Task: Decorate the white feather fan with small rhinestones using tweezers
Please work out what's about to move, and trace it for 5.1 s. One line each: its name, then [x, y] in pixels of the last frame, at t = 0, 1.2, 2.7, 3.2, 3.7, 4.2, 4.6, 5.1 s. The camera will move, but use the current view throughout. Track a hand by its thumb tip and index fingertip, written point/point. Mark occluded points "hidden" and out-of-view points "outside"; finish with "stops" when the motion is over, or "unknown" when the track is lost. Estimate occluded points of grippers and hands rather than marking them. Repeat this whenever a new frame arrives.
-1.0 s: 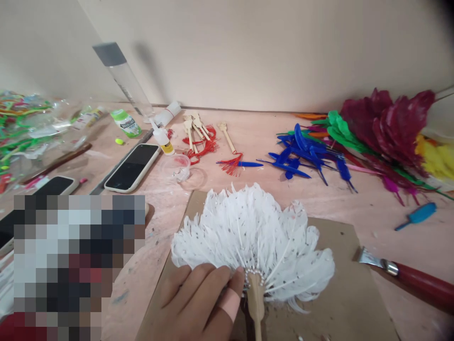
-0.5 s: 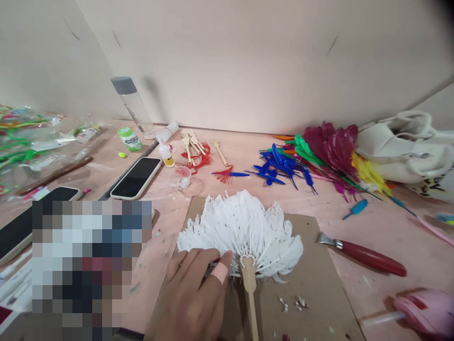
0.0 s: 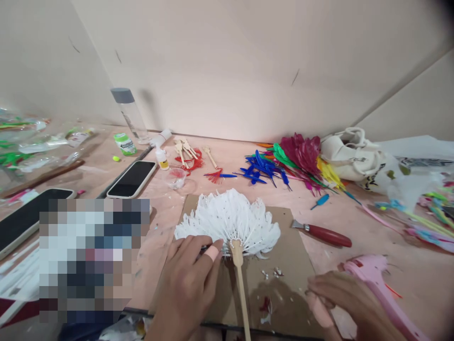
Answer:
teal metal tweezers: hidden [206, 249] [263, 308] [266, 313] [269, 317] [271, 317] [269, 316] [267, 311]
small silver rhinestone: hidden hidden hidden hidden hidden hidden [292, 294] [309, 293]
left hand: [213, 249]/[224, 245] [216, 254]/[225, 247] [283, 290]/[294, 301] [286, 293]/[291, 309] [287, 293]/[290, 308] [285, 292]/[289, 306] [285, 293]/[289, 303] [276, 285]/[286, 295]

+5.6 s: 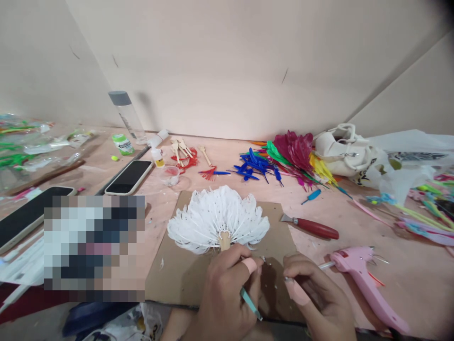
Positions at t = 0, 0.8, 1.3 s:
teal metal tweezers: [249, 301] [269, 277] [275, 281]
left hand: [256, 269]/[268, 272] [259, 280]/[278, 274] [271, 277]/[281, 275]
right hand: [288, 277]/[288, 284] [293, 281]/[290, 290] [286, 283]/[284, 293]

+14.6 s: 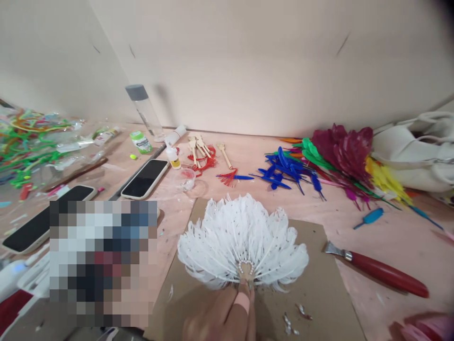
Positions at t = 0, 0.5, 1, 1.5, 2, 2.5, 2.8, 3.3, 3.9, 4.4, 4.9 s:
teal metal tweezers: hidden hidden [236, 308] [232, 309] [230, 314] [231, 312] [232, 311] [237, 334] outside outside outside
small silver rhinestone: hidden hidden hidden hidden hidden hidden hidden [349, 332] outside hidden hidden

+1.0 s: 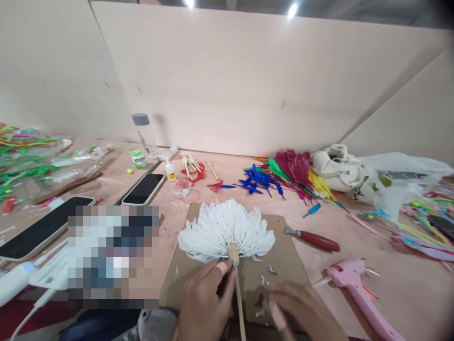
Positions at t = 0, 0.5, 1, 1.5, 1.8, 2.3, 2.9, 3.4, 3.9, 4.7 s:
teal metal tweezers: [228, 269] [226, 271] [225, 271] [225, 271] [226, 270] [230, 274] [252, 288] [249, 298] [259, 310] [248, 296]
small silver rhinestone: hidden hidden hidden hidden hidden [295, 268] [274, 285] hidden hidden [262, 288]
left hand: [233, 266]/[235, 269] [230, 271]/[233, 270] [227, 272]/[232, 273] [228, 272]/[233, 273] [228, 272]/[234, 273] [235, 277]/[240, 272] [274, 287]/[277, 308] [264, 286]/[268, 290] [260, 292]/[257, 310] [254, 290]/[260, 300]
right hand: [270, 311]/[263, 302] [279, 272]/[272, 269] [294, 269]/[284, 263] [310, 266]/[302, 257] [309, 270]/[303, 264] [301, 270]/[296, 274] [275, 281]/[272, 290] [274, 290]/[267, 289] [269, 287]/[263, 297] [264, 289]/[266, 301]

